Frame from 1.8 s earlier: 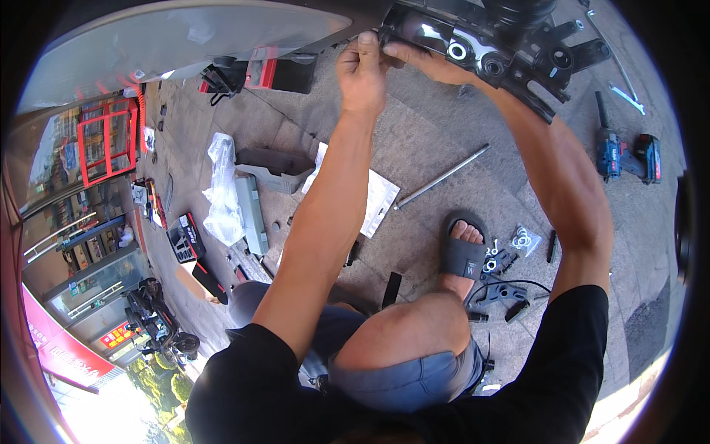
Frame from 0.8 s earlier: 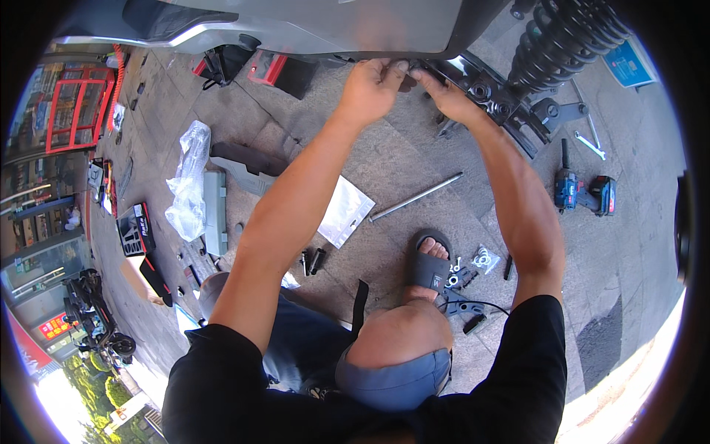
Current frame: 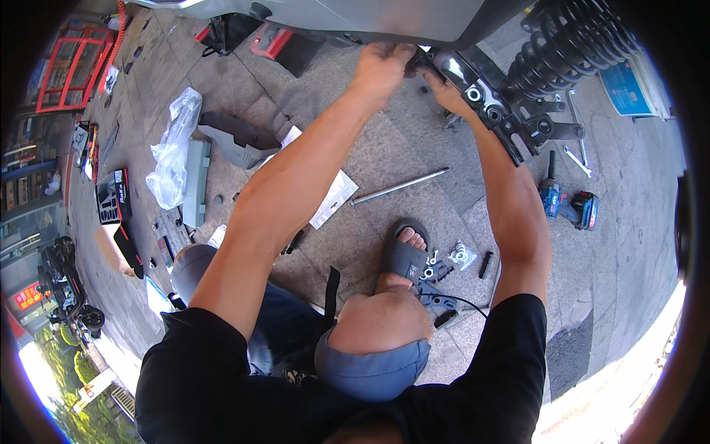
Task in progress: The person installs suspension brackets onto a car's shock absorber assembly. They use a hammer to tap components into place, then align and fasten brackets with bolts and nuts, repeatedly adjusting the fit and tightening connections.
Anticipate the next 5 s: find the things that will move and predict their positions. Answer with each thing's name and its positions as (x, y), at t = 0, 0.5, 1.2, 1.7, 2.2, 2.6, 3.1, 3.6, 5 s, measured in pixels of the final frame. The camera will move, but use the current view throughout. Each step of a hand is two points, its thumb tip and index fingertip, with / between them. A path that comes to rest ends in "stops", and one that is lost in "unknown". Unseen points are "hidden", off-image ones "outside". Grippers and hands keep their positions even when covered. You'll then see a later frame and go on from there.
left hand: (413, 44)/(416, 45) (415, 38)/(421, 45) (409, 58)/(417, 62) (400, 54)/(405, 54) (400, 40)/(396, 39) (404, 40)/(404, 38) (393, 42)/(395, 41) (406, 41)/(407, 41) (419, 48)/(419, 46)
right hand: (420, 70)/(429, 57) (422, 69)/(424, 61) (417, 67)/(411, 63) (406, 72)/(407, 63) (403, 72)/(406, 58) (406, 69)/(409, 54) (399, 69)/(401, 56) (404, 62)/(410, 56) (429, 61)/(423, 67)

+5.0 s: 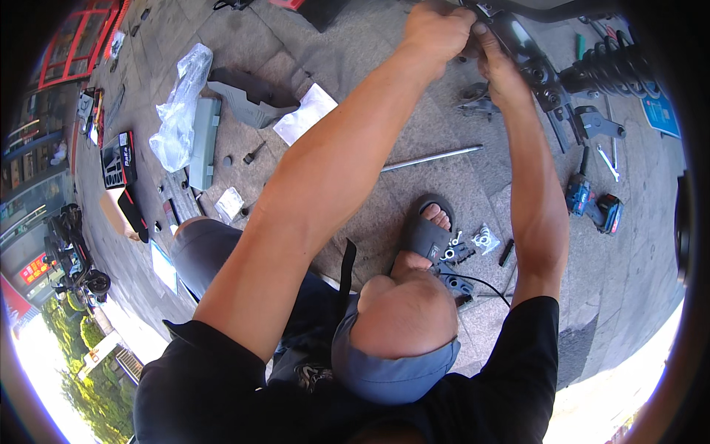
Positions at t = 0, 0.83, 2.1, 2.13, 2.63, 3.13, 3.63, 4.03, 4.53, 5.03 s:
black brake hose with caliper: (484, 93) (484, 91) (468, 85) (467, 84) (459, 85) (460, 83) (464, 74) (463, 88) (469, 94) (466, 96)
left hand: (467, 12)/(466, 11) (466, 15)/(470, 27) (479, 12)/(477, 34) (480, 12)/(477, 34) (477, 16)/(467, 40) (464, 16)/(467, 35) (468, 24)/(466, 30) (460, 20)/(459, 28) (452, 16)/(453, 17) (451, 12)/(453, 17)
right hand: (478, 27)/(469, 34) (479, 25)/(485, 50) (490, 57)/(510, 31) (491, 57)/(510, 32) (490, 57)/(503, 39) (481, 64)/(502, 36) (438, 104)/(455, 99) (461, 40)/(451, 50) (461, 35)/(458, 46) (457, 32)/(459, 28)

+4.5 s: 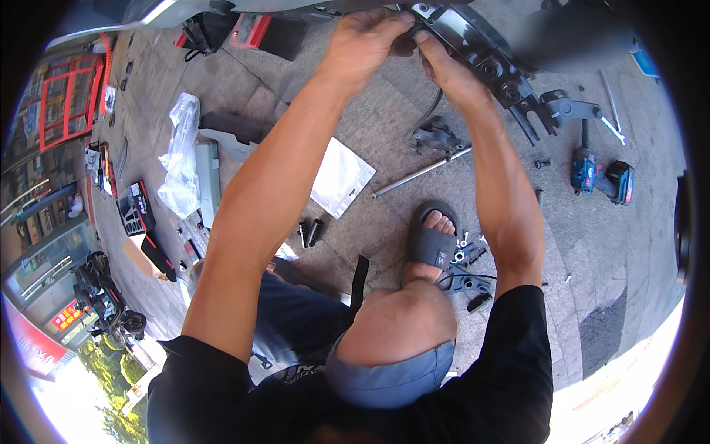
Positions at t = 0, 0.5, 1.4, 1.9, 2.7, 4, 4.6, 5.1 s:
left hand: (400, 18)/(404, 18) (398, 13)/(403, 18) (405, 7)/(410, 9) (404, 4)/(410, 8) (411, 8)/(415, 10) (426, 12)/(438, 28) (440, 18)/(448, 27) (425, 3)/(427, 8)
right hand: (416, 35)/(417, 47) (413, 32)/(416, 26) (424, 22)/(412, 17) (419, 21)/(421, 10) (415, 40)/(423, 30) (464, 26)/(452, 40) (452, 27)/(447, 40) (443, 34)/(448, 49)

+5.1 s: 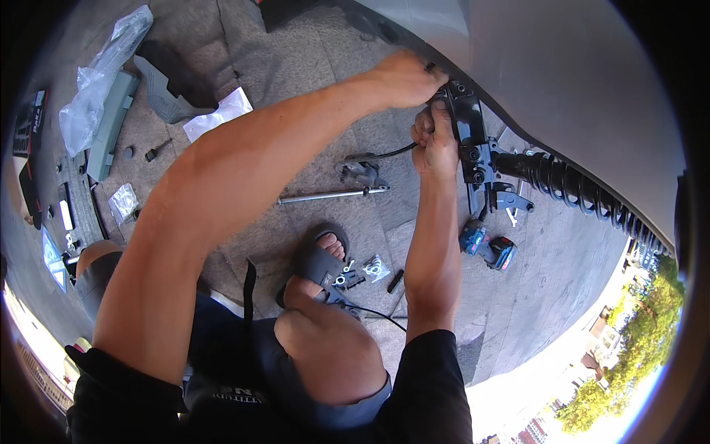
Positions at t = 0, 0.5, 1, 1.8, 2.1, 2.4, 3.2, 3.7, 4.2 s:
black brake hose with caliper: (408, 147) (414, 143) (409, 144) (407, 141) (397, 141) (407, 144) (383, 139) (383, 152) (384, 163)
left hand: (448, 72)/(439, 71) (436, 69)/(432, 61) (430, 63)/(426, 61) (424, 60)/(421, 64) (421, 59)/(418, 63) (414, 55)/(415, 57) (411, 66)/(410, 67) (308, 89)/(305, 84) (83, 219)/(92, 216)
right hand: (437, 100)/(431, 112) (428, 93)/(426, 107) (421, 90)/(417, 82) (398, 82)/(410, 70) (402, 82)/(406, 70) (405, 79)/(422, 64) (380, 96)/(393, 83) (397, 123)/(396, 105) (401, 148)/(404, 143)

